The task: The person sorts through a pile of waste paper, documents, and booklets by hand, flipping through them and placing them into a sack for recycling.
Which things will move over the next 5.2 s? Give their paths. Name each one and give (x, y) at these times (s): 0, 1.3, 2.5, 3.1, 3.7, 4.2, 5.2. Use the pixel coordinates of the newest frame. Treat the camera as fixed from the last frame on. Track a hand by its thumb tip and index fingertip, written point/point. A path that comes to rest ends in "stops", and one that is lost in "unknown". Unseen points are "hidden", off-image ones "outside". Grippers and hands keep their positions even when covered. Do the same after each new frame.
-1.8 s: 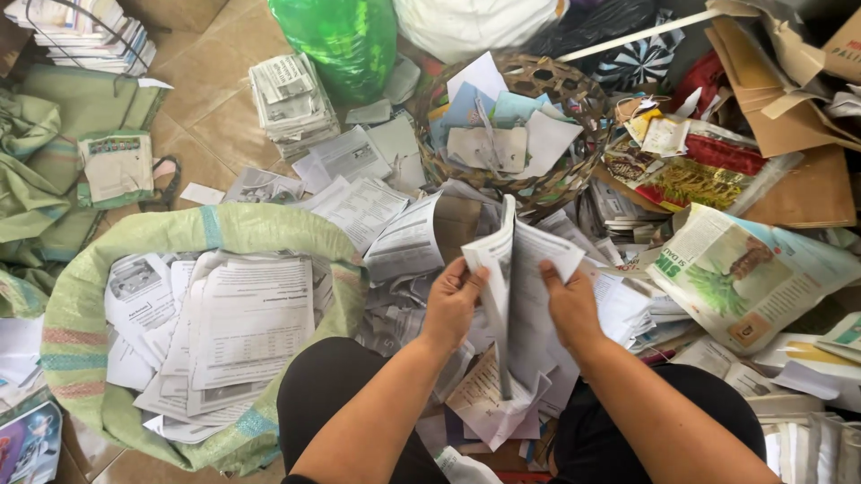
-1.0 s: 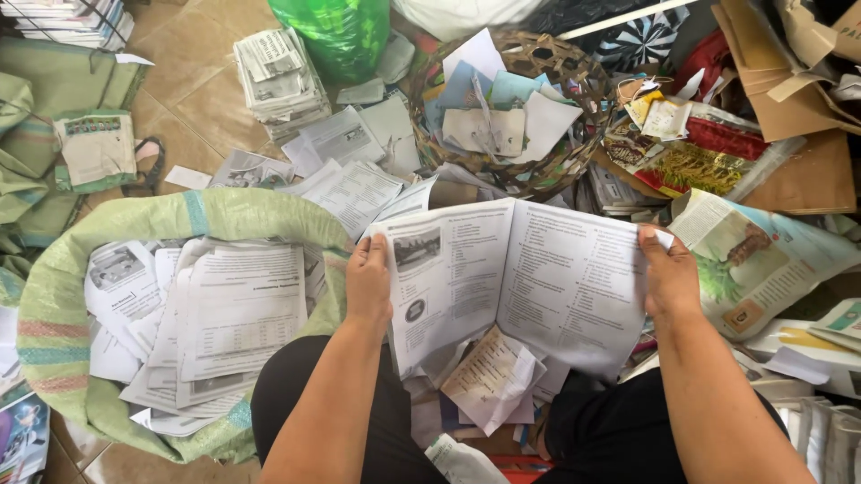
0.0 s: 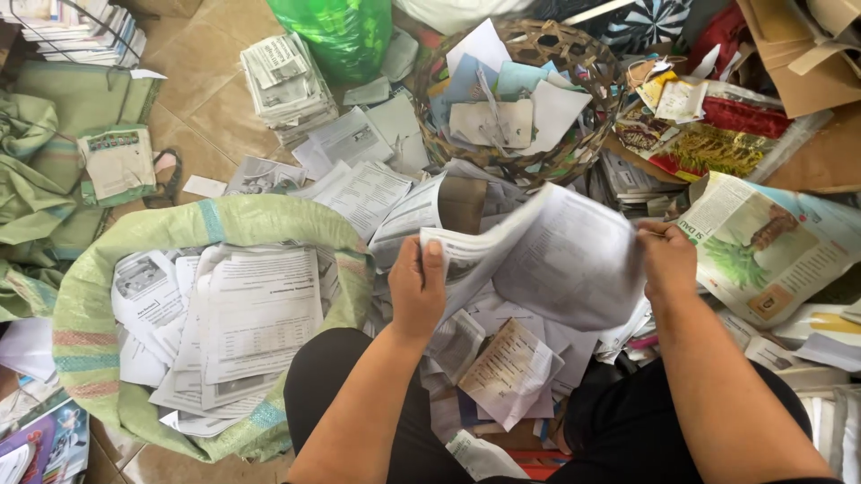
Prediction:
printed booklet: (525, 258) (516, 292) (495, 246) (501, 268) (516, 255) (377, 223) (494, 267)
left hand: (435, 245)/(436, 248) (466, 262)/(448, 258) (390, 235)/(394, 236) (369, 231)/(377, 234) (320, 229)/(338, 223) (271, 233)/(296, 223) (499, 281)/(502, 276)
right hand: (645, 228)/(645, 221) (587, 253)/(580, 243) (623, 237)/(620, 226) (645, 220)/(637, 219) (687, 225)/(685, 222) (777, 238)/(784, 233) (510, 298)/(508, 266)

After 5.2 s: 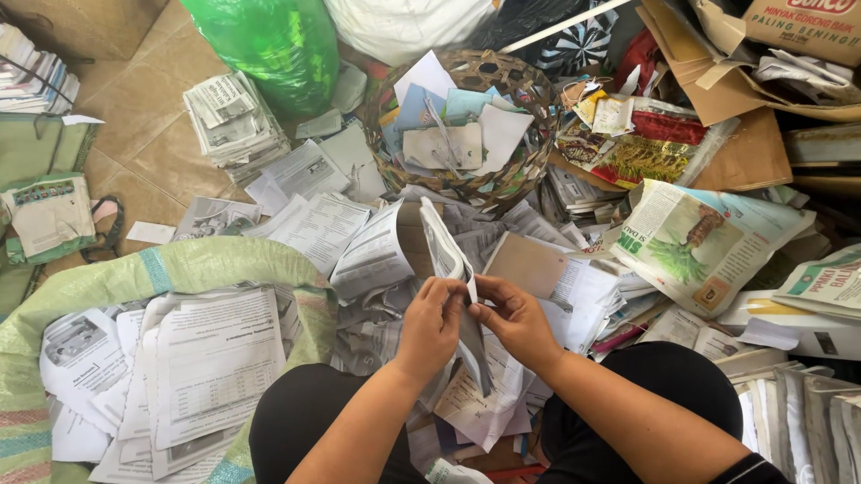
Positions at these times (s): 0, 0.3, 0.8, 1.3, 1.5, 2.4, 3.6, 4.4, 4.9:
printed booklet: (455, 282) (465, 295) (465, 315) (478, 296) (449, 297) (336, 291) (477, 305) (473, 310) (450, 296)
left hand: (460, 295)/(463, 290) (469, 307)/(455, 297) (471, 312)/(450, 314) (415, 291)/(415, 300) (366, 277)/(376, 283) (294, 266)/(308, 283) (441, 287)/(437, 286) (451, 290)/(455, 276) (477, 306)/(448, 258)
right hand: (473, 311)/(469, 280) (482, 311)/(472, 286) (477, 320)/(468, 302) (570, 237)/(563, 237) (607, 228)/(599, 233) (738, 223)/(735, 222) (512, 278)/(524, 232) (497, 297)/(479, 284) (461, 338)/(455, 309)

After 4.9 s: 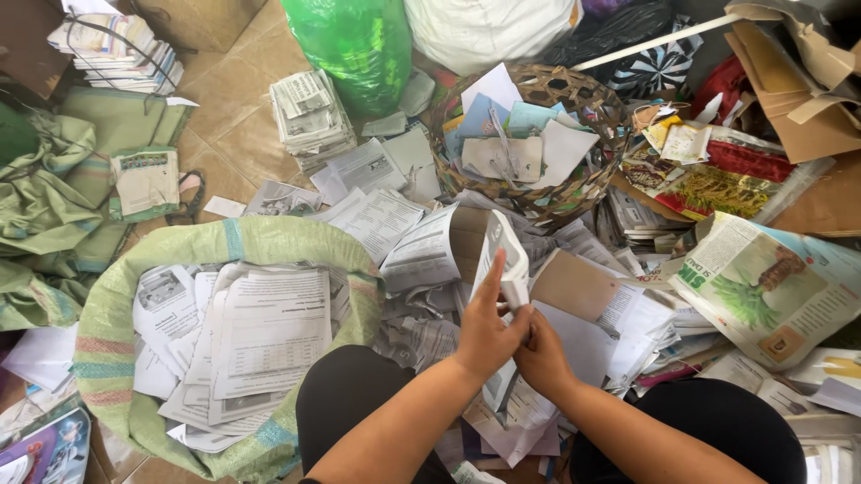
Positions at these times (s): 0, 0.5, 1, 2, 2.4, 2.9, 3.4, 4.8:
printed booklet: (500, 296) (504, 311) (517, 307) (519, 297) stops
left hand: (529, 309)/(505, 257) (509, 305)/(508, 291) (523, 319)/(522, 288) (521, 318)/(520, 281) (520, 321)/(520, 283) (522, 320)/(520, 283) (522, 319)/(525, 288) (516, 308)/(523, 286)
right hand: (504, 340)/(502, 311) (513, 339)/(515, 303) (522, 335)/(529, 290) (527, 333)/(529, 288) (525, 329)/(523, 293) (526, 334)/(524, 293) (525, 329)/(529, 290) (528, 326)/(529, 292)

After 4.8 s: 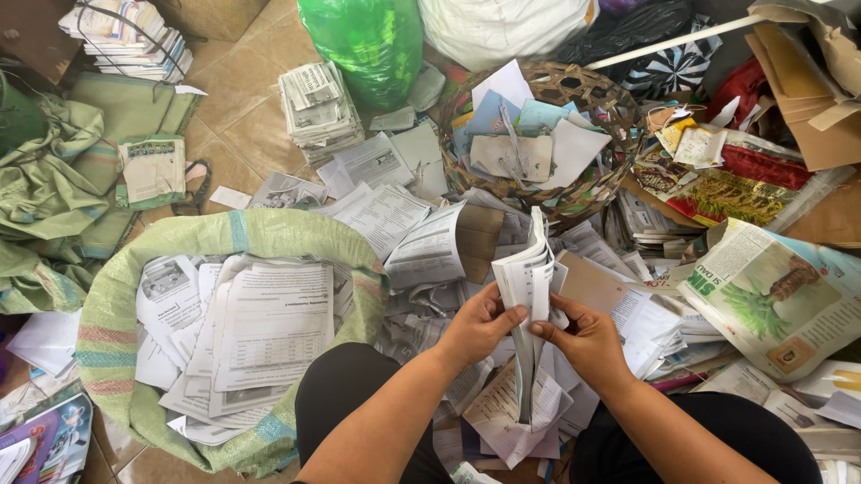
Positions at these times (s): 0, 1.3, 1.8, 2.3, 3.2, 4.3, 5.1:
printed booklet: (529, 302) (526, 301) (521, 309) (540, 299) (554, 326) (516, 302) (434, 271)
loose printed pages: hidden hidden hidden hidden hidden (587, 353) (595, 269)
left hand: (524, 310)/(530, 288) (525, 318)/(521, 284) (522, 305)/(521, 298) (509, 292)/(506, 278) (509, 313)/(512, 296) (479, 287)/(482, 276) (376, 247)/(376, 240)
right hand: (535, 328)/(536, 295) (528, 338)/(529, 301) (532, 338)/(522, 319) (575, 289)/(575, 273) (586, 297)/(583, 292) (608, 294)/(604, 293) (675, 264)/(673, 258)

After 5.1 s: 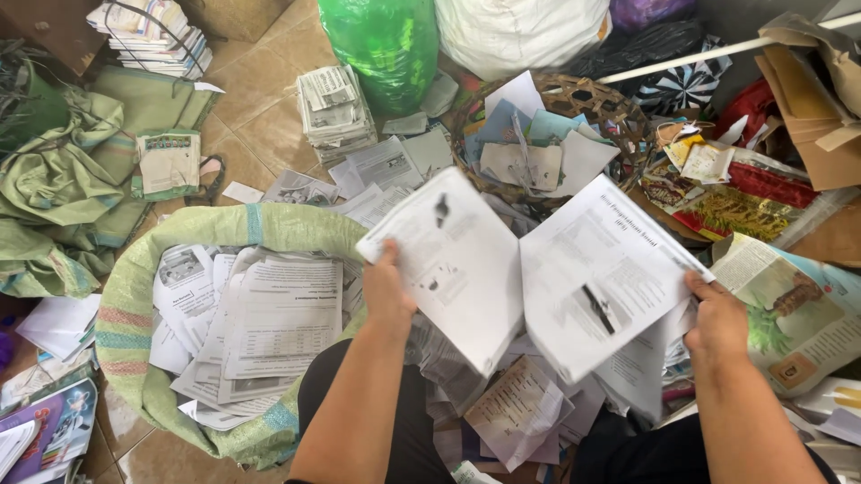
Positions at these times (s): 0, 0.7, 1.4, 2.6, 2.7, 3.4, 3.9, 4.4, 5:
printed booklet: (447, 269) (428, 284) (519, 354) (551, 316) (550, 317) (542, 334) stops
loose printed pages: (605, 276) (658, 219) (440, 184) (436, 228) stops
left hand: (391, 242)/(391, 236) (421, 258)/(416, 254) (521, 327)/(515, 320) (549, 319)/(557, 303) (549, 319)/(557, 306) (549, 330)/(555, 314) stops
right hand: (686, 275)/(684, 269) (719, 269)/(716, 266) (499, 182)/(509, 168) (554, 340)/(575, 279) (554, 341)/(576, 278) (544, 352)/(572, 287) stops

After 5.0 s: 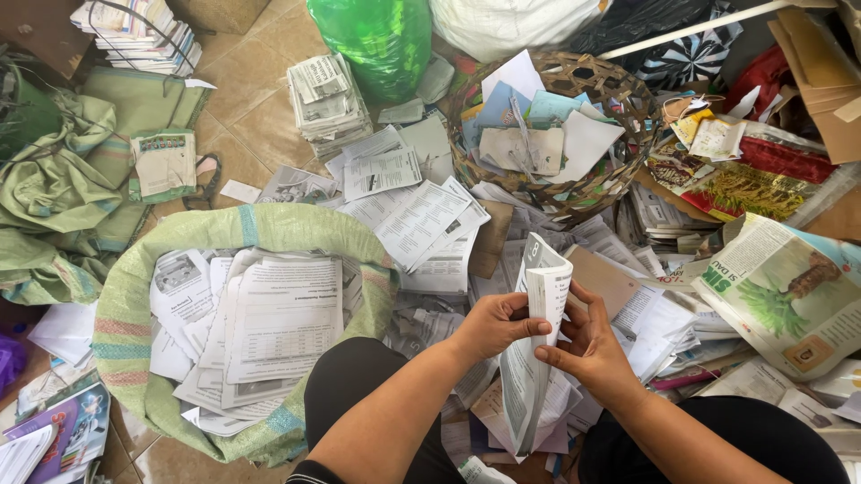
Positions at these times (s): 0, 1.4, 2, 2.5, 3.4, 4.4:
printed booklet: (535, 333) (540, 326) (542, 326) (543, 326) (542, 325) (551, 303)
left hand: (546, 326)/(553, 312) (551, 324)/(558, 309) (550, 324)/(556, 313) (549, 325)/(556, 310) (546, 322)/(553, 307) (511, 297)/(510, 282)
right hand: (541, 351)/(565, 281) (543, 346)/(571, 277) (543, 344)/(569, 277) (544, 344)/(569, 278) (544, 343)/(566, 282) (619, 262)/(625, 249)

